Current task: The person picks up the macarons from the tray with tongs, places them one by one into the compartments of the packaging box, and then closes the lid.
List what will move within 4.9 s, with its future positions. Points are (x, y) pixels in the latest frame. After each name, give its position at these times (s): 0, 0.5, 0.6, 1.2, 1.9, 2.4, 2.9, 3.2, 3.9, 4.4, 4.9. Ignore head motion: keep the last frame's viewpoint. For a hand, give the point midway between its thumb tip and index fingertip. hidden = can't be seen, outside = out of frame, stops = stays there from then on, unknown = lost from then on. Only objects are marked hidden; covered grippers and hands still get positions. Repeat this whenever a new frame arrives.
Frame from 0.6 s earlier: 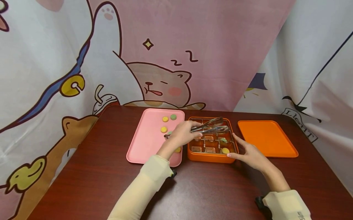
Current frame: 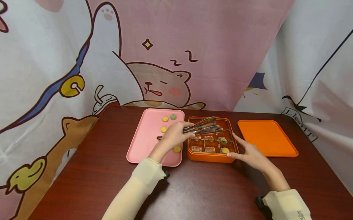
metal tongs: (195, 129) (187, 131) (186, 132) (178, 136) (165, 139) (156, 143) (151, 145) (149, 147) (148, 149) stops
left hand: (199, 130) (192, 133) (191, 133) (183, 137) (171, 139) (162, 143) (157, 146) (155, 148) (154, 151) stops

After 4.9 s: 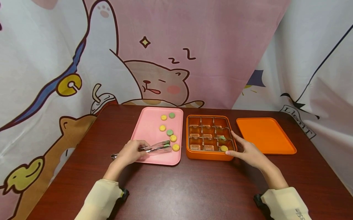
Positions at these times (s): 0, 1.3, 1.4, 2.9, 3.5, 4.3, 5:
metal tongs: (147, 149) (148, 144) (148, 144) (163, 128) (175, 123) (191, 119) (199, 119)
green macaron: (166, 145) (167, 140) (168, 139) (183, 123) (196, 119) (211, 117) (219, 117)
left hand: (152, 152) (154, 146) (154, 146) (169, 130) (181, 125) (197, 121) (206, 120)

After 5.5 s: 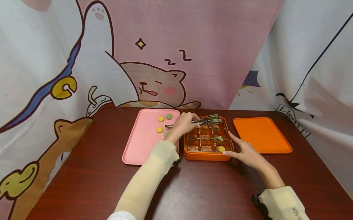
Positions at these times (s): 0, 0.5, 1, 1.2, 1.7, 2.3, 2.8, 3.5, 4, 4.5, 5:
metal tongs: (198, 122) (198, 123) (198, 123) (198, 123) (192, 121) (183, 121) (174, 124) (162, 133) (156, 140) (154, 144) (154, 147)
left hand: (204, 123) (204, 124) (204, 124) (204, 124) (200, 122) (189, 122) (180, 125) (168, 134) (163, 140) (161, 147) (160, 149)

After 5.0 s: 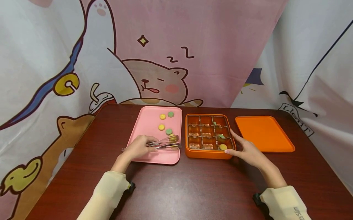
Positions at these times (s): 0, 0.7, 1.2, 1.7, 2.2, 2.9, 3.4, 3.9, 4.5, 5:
metal tongs: (156, 144) (154, 145) (154, 145) (154, 145) (154, 138) (159, 136) (167, 135) (178, 136) (185, 139) (186, 141)
yellow macaron: (175, 146) (175, 146) (174, 144) (174, 144) (175, 135) (180, 132) (189, 131) (199, 134) (207, 138) (207, 147)
left hand: (162, 147) (159, 148) (159, 148) (158, 148) (159, 142) (166, 139) (173, 138) (182, 139) (190, 141) (191, 142)

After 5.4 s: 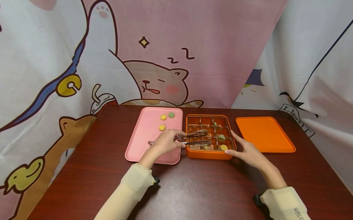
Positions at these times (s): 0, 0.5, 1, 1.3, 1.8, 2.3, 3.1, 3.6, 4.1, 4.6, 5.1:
metal tongs: (185, 140) (178, 137) (172, 136) (169, 136) (163, 136) (160, 138) (158, 139) stops
left hand: (190, 140) (183, 138) (177, 138) (175, 137) (170, 137) (166, 138) (165, 140) stops

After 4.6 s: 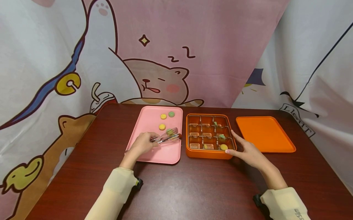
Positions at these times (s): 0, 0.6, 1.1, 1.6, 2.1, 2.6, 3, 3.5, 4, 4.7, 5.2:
metal tongs: (157, 141) (157, 141) (156, 140) (157, 135) (158, 132) (163, 130) (170, 129) (178, 128) (184, 128) stops
yellow macaron: (173, 136) (175, 136) (175, 135) (176, 130) (179, 128) (183, 127) (190, 126) (199, 125) (204, 127) (206, 129) (208, 135)
left hand: (163, 141) (164, 142) (163, 141) (163, 136) (166, 133) (172, 132) (178, 130) (185, 130) (191, 130) stops

